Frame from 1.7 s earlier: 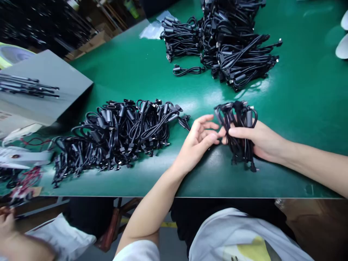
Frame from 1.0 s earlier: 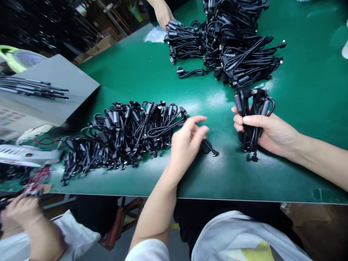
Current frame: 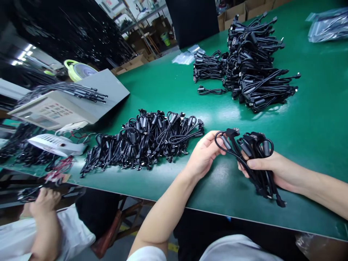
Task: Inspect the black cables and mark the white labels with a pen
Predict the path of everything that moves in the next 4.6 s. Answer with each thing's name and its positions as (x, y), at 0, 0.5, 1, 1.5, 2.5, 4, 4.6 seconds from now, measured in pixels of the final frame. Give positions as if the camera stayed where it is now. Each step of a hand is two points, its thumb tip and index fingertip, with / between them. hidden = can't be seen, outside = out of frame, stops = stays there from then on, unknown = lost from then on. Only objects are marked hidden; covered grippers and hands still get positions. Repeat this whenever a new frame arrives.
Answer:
bunch of coiled black cables: (261, 161) (261, 164) (264, 163) (263, 164) (276, 144) (199, 74) hidden
coiled black cable: (234, 147) (233, 150) (236, 154) (237, 154) (255, 137) hidden hidden
left hand: (223, 138)/(223, 137) (228, 145)/(222, 137) (225, 143)/(225, 131) (224, 139)/(229, 131) (250, 167)/(246, 168) (257, 170)/(263, 163) (253, 166)/(261, 161)
right hand: (246, 164)/(245, 161) (246, 167)/(242, 163) (240, 164)/(244, 162) (239, 167)/(246, 169) (251, 144)/(258, 145) (198, 92)/(206, 76) (176, 142)/(176, 134)

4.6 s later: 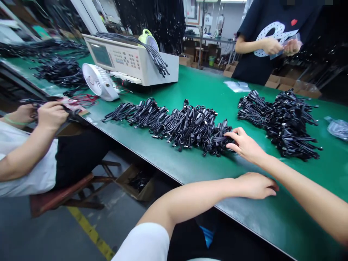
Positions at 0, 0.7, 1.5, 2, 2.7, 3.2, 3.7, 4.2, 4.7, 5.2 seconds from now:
coiled black cable: (227, 140) (300, 188) (284, 188) (276, 177) (308, 177) (314, 180) (292, 190) (297, 193) (293, 190) (293, 193)
coiled black cable: hidden (268, 153) (268, 153) (268, 153) (268, 153) (268, 153) (269, 163) (292, 182) stops
left hand: (276, 193)/(279, 193) (280, 163)/(272, 163) (280, 172)/(276, 172) (277, 169)/(270, 169) (288, 198)/(282, 198) (290, 194)/(284, 199) (266, 169)/(260, 157) (278, 168)/(269, 167) (278, 168)/(272, 168) (277, 168)/(269, 170)
right hand: (225, 144)/(223, 137) (295, 177)/(296, 171) (279, 177)/(272, 191) (274, 183)/(268, 192) (310, 173)/(303, 173) (308, 176)/(308, 175) (276, 176)/(265, 174) (281, 185)/(273, 187) (279, 180)/(276, 190) (280, 187)/(270, 198)

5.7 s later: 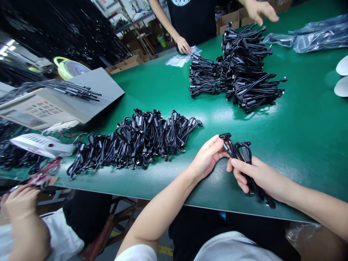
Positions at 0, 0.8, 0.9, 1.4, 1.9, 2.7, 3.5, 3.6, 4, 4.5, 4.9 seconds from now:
coiled black cable: (250, 164) (263, 146) (268, 143) (275, 141) (268, 144) (259, 161) (258, 159) (257, 161) (258, 162) (258, 163) (294, 133)
coiled black cable: (235, 154) (246, 144) (250, 140) (252, 137) (253, 146) (245, 158) (244, 155) (243, 156) (244, 157) (244, 160) (280, 134)
coiled black cable: hidden (195, 132) (195, 132) (195, 132) (191, 127) (226, 150) (227, 153) (226, 156) (229, 155) (228, 159) (266, 138)
left hand: (224, 139)/(228, 144) (242, 163)/(232, 150) (248, 173)/(240, 155) (247, 169)/(243, 158) (193, 135)/(193, 129) (217, 137)/(220, 138) (221, 143)/(219, 134) (221, 146)/(218, 135) (223, 145)/(220, 138) (228, 148)/(224, 140) (251, 174)/(245, 160)
right hand: (228, 160)/(230, 172) (241, 141)/(236, 147) (245, 138)/(239, 141) (247, 136)/(243, 137) (243, 148)/(248, 145) (235, 167)/(239, 172) (232, 175)/(245, 178) (231, 178)/(246, 181) (231, 177)/(244, 184) (228, 174)/(234, 177) (254, 131)/(265, 131)

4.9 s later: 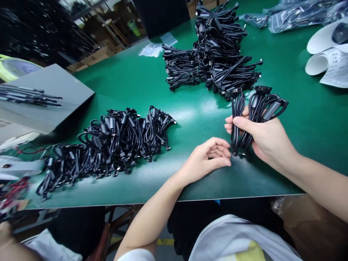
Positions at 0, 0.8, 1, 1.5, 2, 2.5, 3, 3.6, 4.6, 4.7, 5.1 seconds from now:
coiled black cable: (269, 115) (258, 120) (252, 119) (241, 128) (239, 138) (236, 140) (237, 139) hidden (239, 141) (238, 141) (248, 128)
coiled black cable: (253, 117) (246, 123) hidden hidden hidden hidden hidden hidden hidden hidden hidden
coiled black cable: (237, 123) (232, 125) (229, 129) (214, 144) hidden hidden hidden hidden hidden hidden hidden
coiled black cable: hidden hidden (162, 124) (154, 116) (203, 139) (201, 140) (201, 142) (196, 140) (210, 143) (209, 142) (221, 132)
left hand: (232, 160)/(228, 148) (238, 162)/(231, 148) (213, 140)/(213, 132) (158, 122)/(153, 118) (203, 132)/(204, 127) (201, 133)/(197, 129) (199, 134)/(195, 119) (191, 130)/(192, 124) (197, 129)/(203, 126) (196, 130)/(202, 126) (207, 133)/(204, 122)
right hand: (232, 118)/(243, 116) (228, 119)/(229, 120) (230, 120)/(231, 118) (218, 137)/(218, 131) (211, 150)/(218, 149) (210, 155)/(216, 147) (212, 153)/(220, 150) (218, 149)/(215, 146) (212, 150)/(217, 146) (213, 149)/(217, 145) (219, 133)/(220, 129)

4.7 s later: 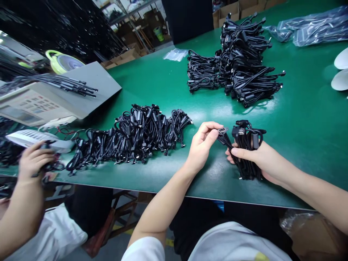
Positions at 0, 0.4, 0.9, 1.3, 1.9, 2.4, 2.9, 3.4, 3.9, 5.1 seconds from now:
coiled black cable: (256, 146) (268, 135) (285, 129) (280, 128) hidden hidden hidden hidden hidden hidden
coiled black cable: (228, 144) (242, 135) (254, 126) (252, 130) hidden hidden hidden hidden hidden hidden
coiled black cable: hidden hidden hidden hidden (174, 113) (165, 105) (223, 136) (236, 142) (231, 144) (235, 141)
left hand: (216, 131)/(221, 128) (225, 135)/(222, 125) (250, 162)/(243, 160) (227, 141)/(227, 139) (171, 121)/(167, 110) (168, 112)/(165, 106) (217, 133)/(214, 130) (231, 142)/(230, 137) (226, 139)/(228, 129) (223, 138)/(225, 133)
right hand: (230, 151)/(233, 148) (238, 137)/(238, 133) (250, 130)/(250, 124) (249, 129)/(249, 124) (197, 90)/(205, 75) (187, 75)/(195, 60) (220, 153)/(222, 152) (232, 157)/(235, 161) (230, 155)/(232, 162) (231, 152)/(237, 158)

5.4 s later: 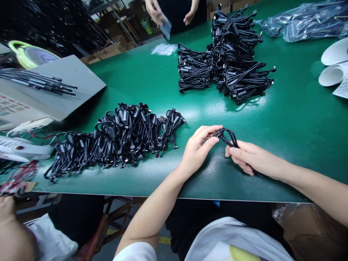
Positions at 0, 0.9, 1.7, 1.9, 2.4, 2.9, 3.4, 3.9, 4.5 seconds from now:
coiled black cable: (229, 138) (232, 147) (265, 131) (260, 132) (266, 140) (248, 152) (250, 149) (246, 153) (244, 152)
coiled black cable: hidden hidden (186, 124) (186, 124) (169, 119) (196, 113) (236, 143) (232, 153) (226, 152)
left hand: (218, 138)/(222, 128) (231, 152)/(233, 140) (262, 175)/(246, 171) (259, 171)/(242, 166) (187, 125)/(183, 115) (189, 121)/(189, 115) (219, 135)/(218, 129) (227, 144)/(219, 137) (226, 147)/(222, 139)
right hand: (227, 150)/(228, 157) (228, 153)/(232, 149) (264, 114)/(260, 121) (262, 111)/(258, 120) (242, 130)/(238, 130) (231, 139)/(221, 137) (232, 141)/(225, 147) (231, 148)/(229, 162) (230, 148)/(230, 161)

